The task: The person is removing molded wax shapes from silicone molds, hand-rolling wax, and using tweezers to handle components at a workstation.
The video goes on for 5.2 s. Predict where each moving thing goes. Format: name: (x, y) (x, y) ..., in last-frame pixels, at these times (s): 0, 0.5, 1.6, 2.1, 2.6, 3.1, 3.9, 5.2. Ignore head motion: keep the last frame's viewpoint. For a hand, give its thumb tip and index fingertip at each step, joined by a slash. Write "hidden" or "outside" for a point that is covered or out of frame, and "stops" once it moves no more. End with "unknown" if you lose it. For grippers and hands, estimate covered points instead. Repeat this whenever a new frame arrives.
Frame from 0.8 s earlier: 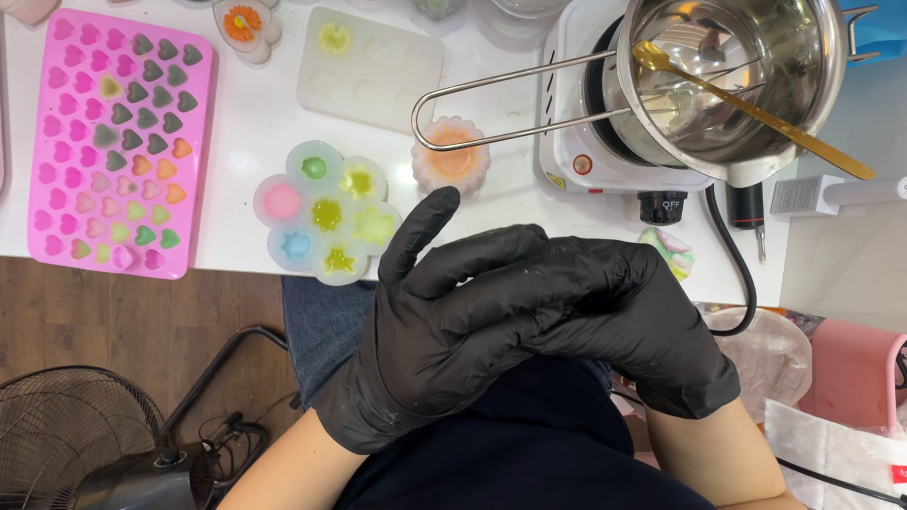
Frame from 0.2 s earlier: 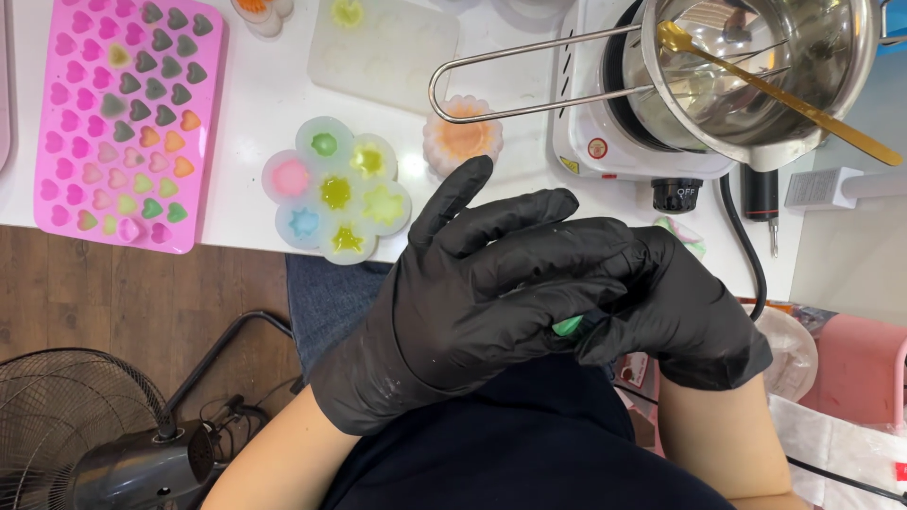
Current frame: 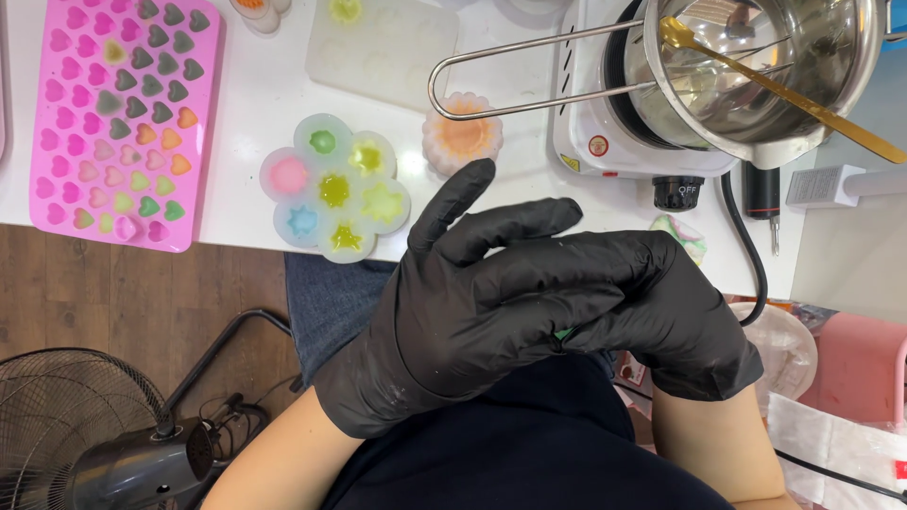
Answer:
small green wax piece: (563, 334) (577, 309) (581, 321) (612, 321) hidden hidden hidden hidden
left hand: (563, 332)/(597, 298) (580, 324)/(619, 259) (566, 309)/(608, 319) (595, 310)/(634, 291) (602, 386)/(607, 325) (606, 387)/(623, 323) (615, 354)/(620, 284) (600, 333)/(616, 275)
right hand: (561, 343)/(539, 267) (584, 309)/(544, 273) (602, 369)/(679, 272) (578, 328)/(639, 260) (598, 335)/(631, 318) (596, 360)/(612, 322) (589, 334)/(619, 295) (574, 316)/(608, 278)

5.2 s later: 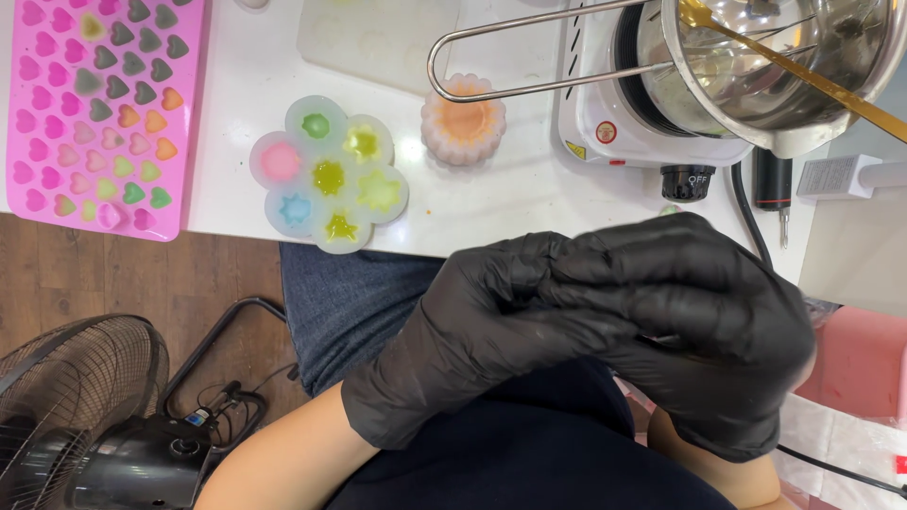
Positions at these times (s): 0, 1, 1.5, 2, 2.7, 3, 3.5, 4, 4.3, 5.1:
small green wax piece: hidden hidden hidden (862, 276) outside outside outside (831, 51) (722, 85) (722, 85)
curved metal tweezers: (782, 55) (782, 55) (782, 55) (782, 55) (782, 55) (797, 49) (831, 35) (890, 10) outside (549, 253)
left hand: (594, 342)/(614, 279) (587, 343)/(613, 289) (577, 309)/(611, 277) (561, 289)/(618, 306) (609, 294)/(643, 273) (772, 71)/(781, 38) outside outside outside (485, 264)/(496, 247)
right hand: (567, 323)/(604, 284) (565, 334)/(610, 316) (561, 335)/(612, 285) (773, 268)/(871, 218) outside outside outside (886, 64)/outside outside outside

